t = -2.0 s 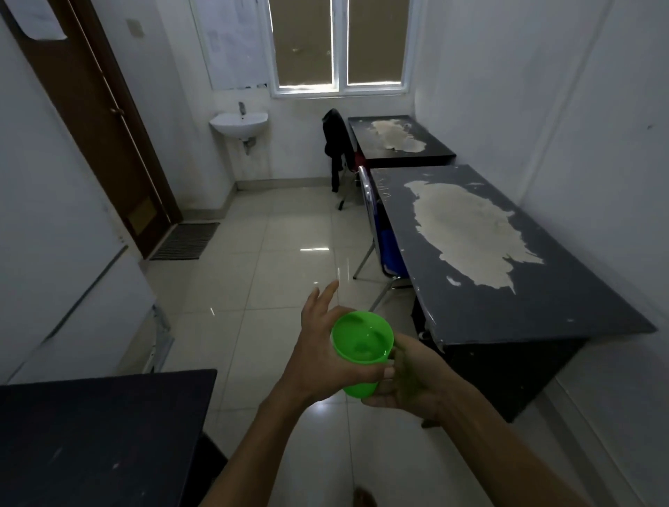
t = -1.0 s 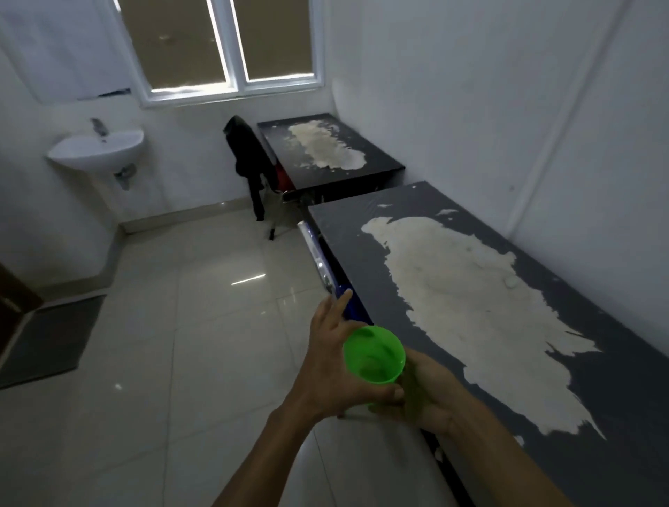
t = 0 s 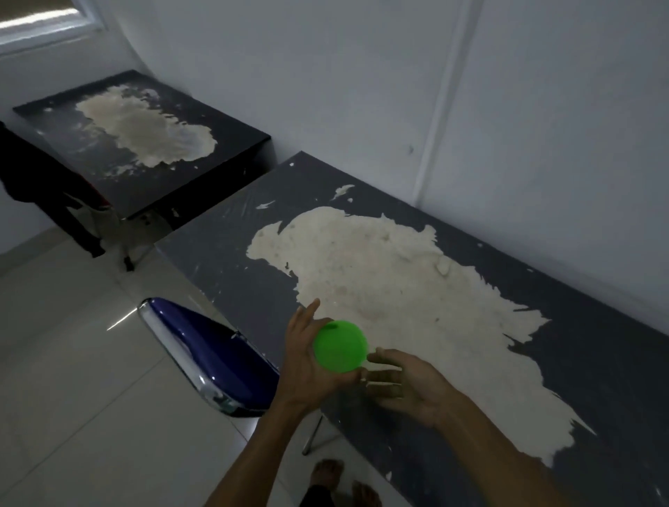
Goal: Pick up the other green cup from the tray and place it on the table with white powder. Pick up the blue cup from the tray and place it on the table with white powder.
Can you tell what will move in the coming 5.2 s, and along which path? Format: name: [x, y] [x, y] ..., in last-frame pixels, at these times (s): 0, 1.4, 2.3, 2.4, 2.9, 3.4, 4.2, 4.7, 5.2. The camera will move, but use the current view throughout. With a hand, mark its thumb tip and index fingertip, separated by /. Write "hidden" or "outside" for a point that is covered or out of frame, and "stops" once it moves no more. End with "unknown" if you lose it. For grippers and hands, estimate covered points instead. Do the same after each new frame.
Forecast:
green plastic cup: [340, 347] [375, 307] [394, 319] [394, 319] hidden hidden hidden hidden hidden
left hand: [370, 371]/[342, 320] [393, 343]/[378, 303] [426, 348]/[413, 283] [464, 369]/[449, 296] outside unknown
right hand: [375, 352]/[364, 362] [398, 381]/[420, 372] [477, 443]/[505, 437] [519, 476]/[546, 468] outside unknown

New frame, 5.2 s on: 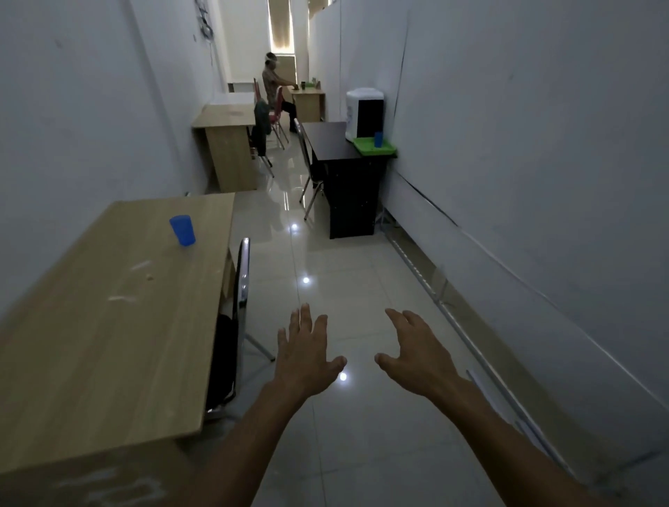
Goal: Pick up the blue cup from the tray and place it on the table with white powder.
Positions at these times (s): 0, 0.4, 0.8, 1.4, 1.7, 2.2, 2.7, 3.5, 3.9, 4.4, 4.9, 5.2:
blue plastic cup: [378, 139] [378, 139] [378, 139] [378, 139] [378, 139] [378, 139] [378, 139] [378, 139] [380, 138] [379, 139] [376, 127] [377, 120]
left hand: [345, 353]/[322, 309] [340, 257]/[326, 232] [341, 198]/[330, 182] [337, 152]/[330, 141] [340, 141]/[335, 130] [347, 123]/[343, 115] [351, 112]/[349, 108] [367, 126]/[366, 124] [366, 129]/[364, 129] [363, 127]/[361, 126] [369, 117]/[369, 122] [373, 116]/[373, 126]
right hand: [374, 353]/[391, 303] [361, 252]/[374, 226] [359, 196]/[367, 179] [348, 149]/[357, 139] [350, 138]/[358, 129] [353, 123]/[360, 117] [358, 118]/[367, 114] [373, 129]/[383, 129] [372, 130]/[383, 131] [371, 133]/[381, 131] [367, 121]/[376, 117] [366, 113]/[376, 110]

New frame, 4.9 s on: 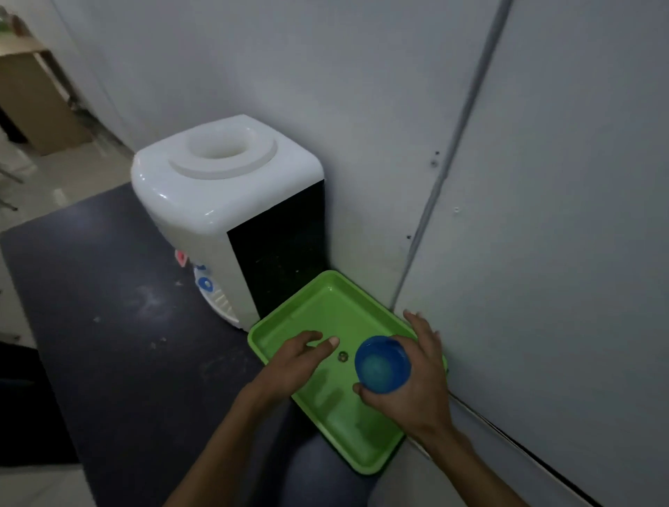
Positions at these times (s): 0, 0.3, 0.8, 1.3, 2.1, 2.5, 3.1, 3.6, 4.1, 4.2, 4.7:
blue plastic cup: [382, 365] [463, 455] outside hidden hidden hidden hidden hidden hidden hidden hidden
left hand: [338, 338]/[330, 333] [422, 421]/[425, 446] outside unknown
right hand: [352, 391]/[379, 343] [420, 505]/[466, 434] unknown

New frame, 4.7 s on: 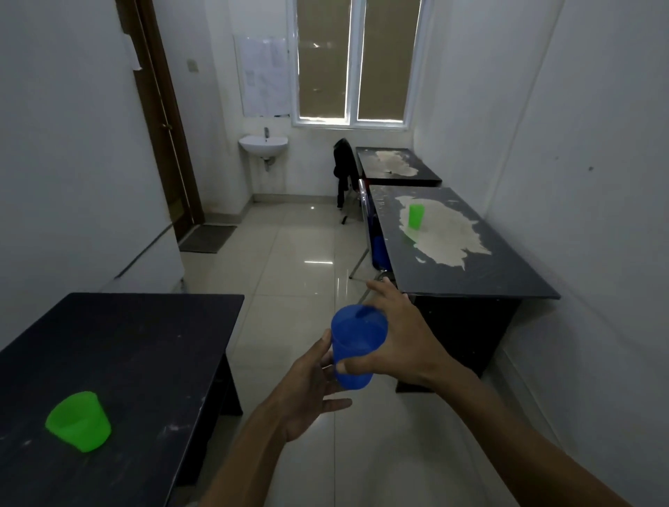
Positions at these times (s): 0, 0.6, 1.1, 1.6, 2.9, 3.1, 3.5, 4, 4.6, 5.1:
blue plastic cup: [358, 343] [343, 215] [337, 175] [320, 153] [335, 128] [341, 124] [355, 125] [372, 124] [387, 130] [388, 137]
left hand: [332, 333]/[359, 351] [331, 209]/[343, 226] [330, 169]/[338, 186] [313, 149]/[321, 160] [331, 125]/[337, 133] [337, 122]/[343, 130] [351, 123]/[356, 130] [370, 122]/[374, 130] [385, 130]/[387, 138] [388, 142]/[388, 146]
right hand: [336, 368]/[351, 307] [334, 222]/[341, 200] [330, 179]/[334, 166] [313, 157]/[319, 144] [329, 127]/[337, 122] [334, 123]/[343, 119] [348, 124]/[359, 119] [366, 122]/[375, 118] [380, 127]/[390, 126] [383, 139]/[391, 135]

